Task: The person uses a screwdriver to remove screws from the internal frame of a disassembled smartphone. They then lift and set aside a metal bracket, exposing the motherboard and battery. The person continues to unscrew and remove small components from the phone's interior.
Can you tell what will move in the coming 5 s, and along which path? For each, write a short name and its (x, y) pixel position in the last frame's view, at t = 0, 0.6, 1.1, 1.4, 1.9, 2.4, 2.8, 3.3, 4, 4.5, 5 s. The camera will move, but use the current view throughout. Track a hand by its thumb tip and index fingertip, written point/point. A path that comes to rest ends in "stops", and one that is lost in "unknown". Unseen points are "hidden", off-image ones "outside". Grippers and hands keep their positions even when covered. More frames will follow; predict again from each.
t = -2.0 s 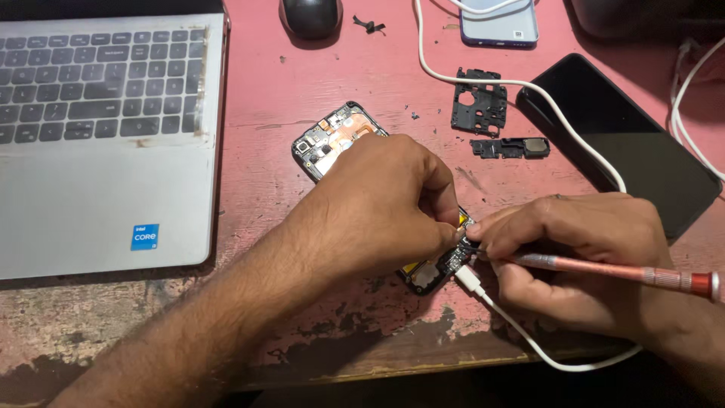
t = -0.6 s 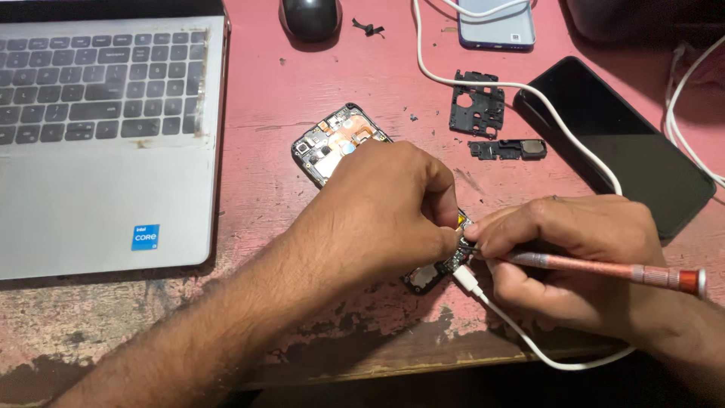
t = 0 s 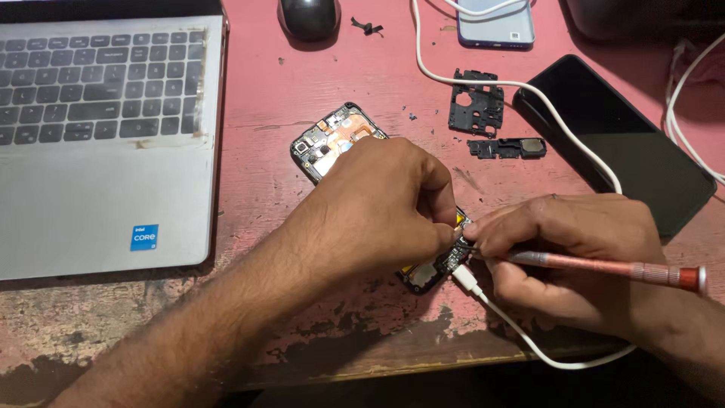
left hand: (430, 239)/(427, 239) (433, 236)/(429, 237) (438, 240)/(429, 235) (435, 236)/(433, 234) (440, 238)/(427, 239) (429, 213)/(431, 214) (437, 227)/(435, 219) (443, 238)/(428, 229) (444, 238)/(432, 234) (441, 238)/(422, 234) (439, 241)/(424, 234)

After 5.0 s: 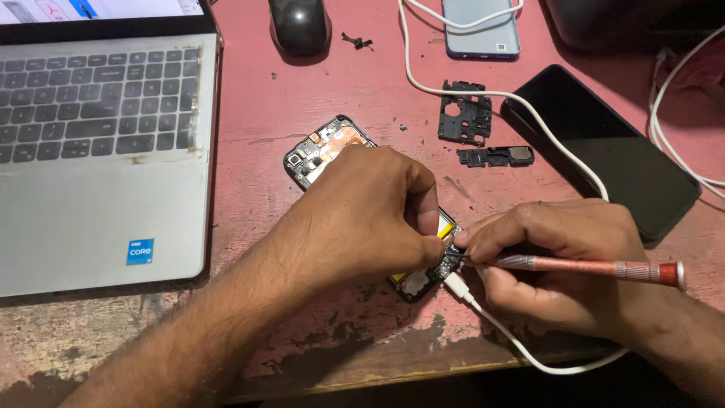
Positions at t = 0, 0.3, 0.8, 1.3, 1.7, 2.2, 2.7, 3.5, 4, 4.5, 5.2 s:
orange precision screwdriver: (578, 266) (577, 267) (576, 268) (581, 258) (577, 280) (574, 285) (584, 256) (580, 268) (578, 268) (577, 268) (585, 262)
right hand: (484, 268)/(486, 251) (486, 270)/(489, 253) (485, 269)/(490, 255) (486, 263)/(483, 251) (488, 270)/(488, 256) (484, 277)/(487, 260) (497, 258)/(491, 250) (487, 266)/(485, 252) (494, 267)/(488, 254) (488, 266)/(486, 255) (492, 259)/(489, 249)

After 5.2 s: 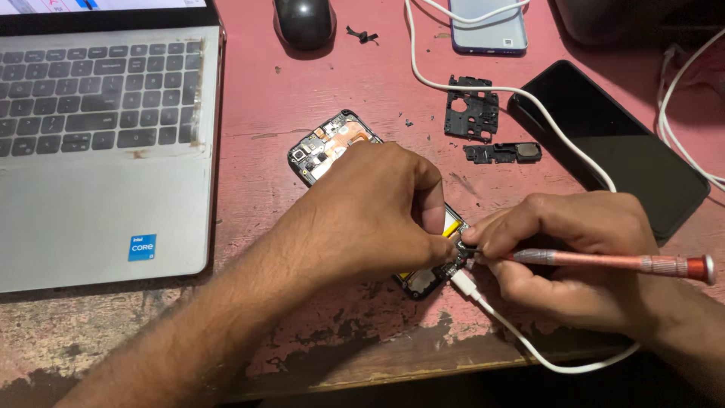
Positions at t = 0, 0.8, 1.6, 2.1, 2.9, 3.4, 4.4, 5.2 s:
left hand: (441, 251)/(413, 245) (452, 254)/(415, 240) (436, 237)/(427, 232) (435, 242)/(421, 235) (433, 241)/(422, 234) (434, 240)/(421, 233) (436, 244)/(422, 236) (434, 242)/(423, 240)

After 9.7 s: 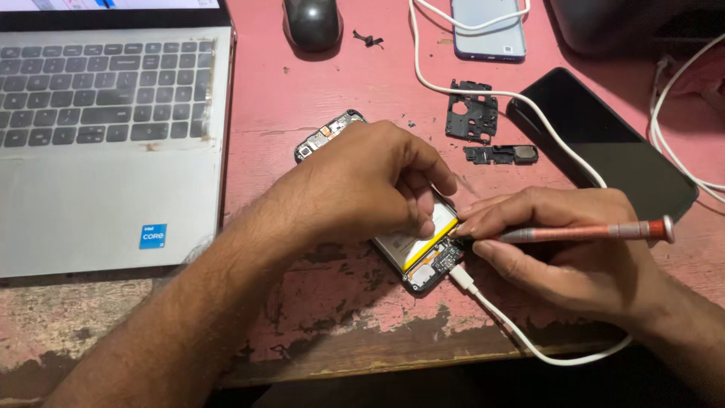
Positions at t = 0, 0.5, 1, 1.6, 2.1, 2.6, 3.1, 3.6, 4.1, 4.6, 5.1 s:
orange precision screwdriver: (569, 233) (565, 233) (569, 289) (570, 292) (630, 194) (512, 146) (537, 128) (503, 158) (504, 165) (522, 161) (552, 133)
black motherboard cover bracket: (471, 112) (471, 112) (471, 112) (471, 112) (471, 112) (473, 115) (460, 135) (453, 156) (450, 162) (450, 147) (455, 128)
left hand: (430, 229)/(447, 186) (429, 235)/(449, 190) (421, 235)/(448, 193) (419, 232)/(445, 197) (412, 146)/(425, 148) (384, 115)/(376, 117) (404, 142)/(397, 136) (412, 157)/(413, 136) (403, 170)/(414, 158) (405, 156)/(409, 143) (416, 146)/(425, 104)
right hand: (491, 249)/(481, 232) (488, 250)/(482, 234) (481, 275)/(484, 251) (490, 266)/(485, 245) (540, 150)/(529, 143) (479, 148)/(494, 125) (493, 132)/(510, 106) (470, 180)/(491, 137) (475, 187)/(484, 150) (501, 123)/(494, 143) (493, 113)/(529, 95)

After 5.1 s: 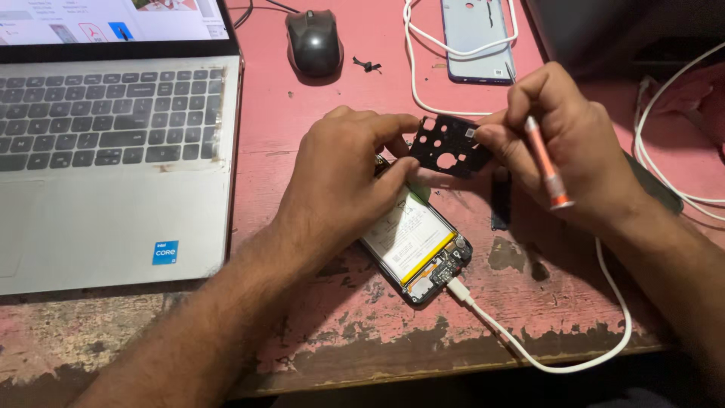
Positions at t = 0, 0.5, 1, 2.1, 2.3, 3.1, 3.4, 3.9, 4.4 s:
orange precision screwdriver: (539, 150) (538, 139) (559, 126) (507, 136) (482, 146) (480, 152) (471, 166) (478, 174) (504, 178)
opened smartphone with exposed battery: (392, 215) (390, 215) (391, 218) (399, 237) (405, 251) (408, 257) stops
black motherboard cover bracket: (450, 145) (452, 145) (451, 147) (411, 154) (393, 172) (392, 182) (390, 185) stops
white charging cable: (565, 369) (565, 369) (565, 369) (558, 403) (572, 400) (583, 391) stops
left hand: (413, 162)/(420, 124) (409, 167)/(406, 93) (413, 179)/(431, 112) (340, 144)/(367, 109) (342, 156)/(372, 116) (368, 158)/(370, 158) (367, 178)/(361, 162) (369, 182)/(359, 164) (371, 181)/(373, 158)
right hand: (484, 131)/(517, 115) (485, 133)/(515, 118) (494, 133)/(523, 103) (451, 141)/(479, 108) (432, 152)/(460, 121) (420, 157)/(456, 126) (415, 164)/(452, 140) (433, 181)/(454, 159) (458, 166)/(473, 159)

